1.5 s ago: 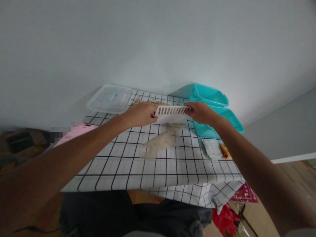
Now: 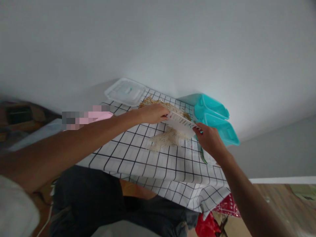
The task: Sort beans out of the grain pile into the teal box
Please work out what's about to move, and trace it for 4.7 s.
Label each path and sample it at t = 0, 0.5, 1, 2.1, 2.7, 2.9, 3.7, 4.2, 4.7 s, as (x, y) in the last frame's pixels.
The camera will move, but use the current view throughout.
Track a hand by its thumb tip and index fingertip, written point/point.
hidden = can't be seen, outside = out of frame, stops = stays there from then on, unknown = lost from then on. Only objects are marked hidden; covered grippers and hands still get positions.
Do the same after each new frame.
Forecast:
white slotted plastic scraper: (181, 124) (199, 137) (206, 157) (177, 141) (189, 140) (182, 141) (173, 143) (179, 126) (179, 128)
left hand: (169, 119)/(166, 121) (186, 126)/(186, 128) (202, 143)/(205, 146) (176, 129)/(183, 133) (185, 128)/(190, 131) (177, 128)/(185, 131) (163, 128)/(170, 129) (165, 122)/(166, 122) (163, 124)/(164, 124)
right hand: (196, 129)/(194, 129) (213, 148)/(210, 144) (206, 173)/(210, 155) (174, 153)/(178, 137) (189, 149)/(190, 137) (185, 153)/(184, 139) (179, 156)/(174, 142) (190, 130)/(187, 127) (189, 131)/(187, 129)

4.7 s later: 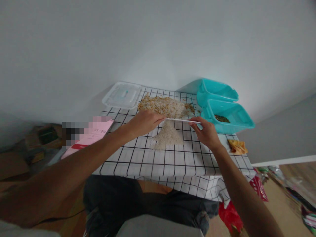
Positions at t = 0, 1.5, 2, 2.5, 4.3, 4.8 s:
white slotted plastic scraper: (181, 122) (216, 91) (229, 87) hidden (202, 188) (184, 224)
teal box with rice: (218, 92) (218, 92) (215, 91) hidden (159, 212) outside
left hand: (163, 120)/(165, 120) (184, 64)/(185, 72) (208, 79)/(204, 79) unknown
right hand: (191, 123)/(189, 121) (237, 94)/(228, 95) (241, 81)/(238, 82) unknown

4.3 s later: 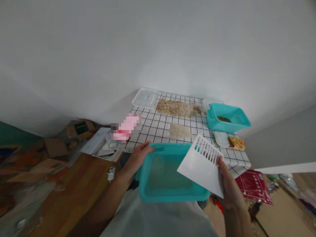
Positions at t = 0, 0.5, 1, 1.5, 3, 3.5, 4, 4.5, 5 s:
white slotted plastic scraper: (202, 165) (188, 186) (185, 190) (184, 177) (184, 121) (179, 122) (179, 126) (184, 120) (176, 125)
teal box with rice: (173, 173) (164, 193) (172, 203) (171, 187) (169, 178) (171, 182) (171, 181) (171, 181) (166, 179)
left hand: (156, 148)/(152, 151) (151, 167)/(146, 169) (150, 176)/(158, 171) (152, 198)/(156, 178) (149, 180)/(152, 172) (151, 181)/(152, 173) (152, 180)/(152, 173) (152, 180)/(152, 174) (147, 179)/(150, 172)
right hand: (218, 158)/(206, 155) (205, 176)/(196, 171) (203, 187)/(200, 190) (202, 176)/(198, 177) (188, 121)/(186, 119) (183, 123)/(177, 121) (184, 127)/(179, 126) (188, 124)/(188, 126) (180, 127)/(182, 129)

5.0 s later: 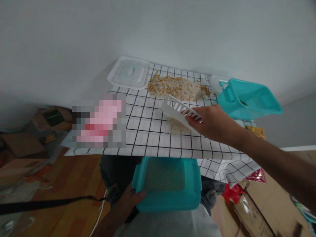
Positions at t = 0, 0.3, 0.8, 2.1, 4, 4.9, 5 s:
white slotted plastic scraper: (181, 114) (176, 118) (174, 131) (174, 130) (198, 133) (190, 127) (188, 126)
teal box with rice: (168, 184) (169, 182) (170, 178) (168, 177) (175, 175) (181, 174) (180, 174)
small pile of white rice: (178, 126) (176, 128) (178, 128) (185, 120) (185, 120) (184, 127) (183, 127)
left hand: (143, 189)/(147, 173) (144, 187)/(148, 172) (147, 181)/(153, 169) (145, 177)/(150, 163) (155, 175)/(159, 164) (162, 173)/(163, 161) (162, 173)/(163, 162)
right hand: (189, 117)/(190, 120) (185, 123)/(185, 126) (183, 137)/(177, 135) (187, 136)/(176, 127) (216, 147)/(204, 132) (201, 137)/(196, 130) (200, 138)/(196, 134)

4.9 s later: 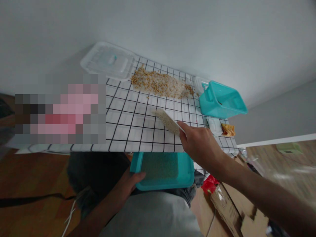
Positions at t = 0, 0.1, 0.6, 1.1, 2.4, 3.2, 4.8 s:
white slotted plastic scraper: (173, 122) (171, 121) (173, 108) (162, 114) (166, 152) (158, 133) (156, 168)
teal box with rice: (163, 170) (162, 170) (162, 170) (163, 171) (157, 171) (164, 170) (151, 176)
small pile of white rice: (167, 122) (167, 123) (167, 126) (170, 128) hidden (166, 146) hidden
left hand: (144, 170)/(145, 159) (143, 170)/(145, 159) (143, 170)/(147, 159) (144, 171)/(148, 160) (144, 169)/(148, 156) (143, 170)/(148, 159) (138, 175)/(142, 168)
right hand: (182, 132)/(178, 126) (181, 133)/(178, 129) (181, 117)/(176, 113) (177, 116)/(167, 111) (181, 173)/(173, 156) (174, 139)/(162, 131) (173, 179)/(162, 166)

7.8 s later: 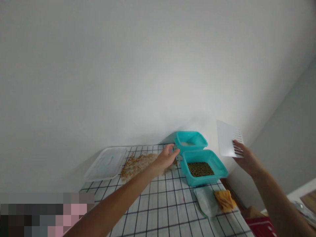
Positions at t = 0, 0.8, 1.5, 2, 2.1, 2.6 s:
white slotted plastic scraper: (230, 140) (165, 200) (139, 199) (124, 166) stops
left hand: (180, 152)/(178, 149) (115, 218)/(121, 214) (119, 215)/(121, 200) (115, 174)/(117, 171) (113, 179)/(115, 177) (111, 185)/(113, 183)
right hand: (233, 144)/(230, 143) (170, 200)/(167, 193) (154, 209)/(146, 199) (133, 161)/(130, 162) (131, 159)/(130, 159) (133, 158)/(130, 159)

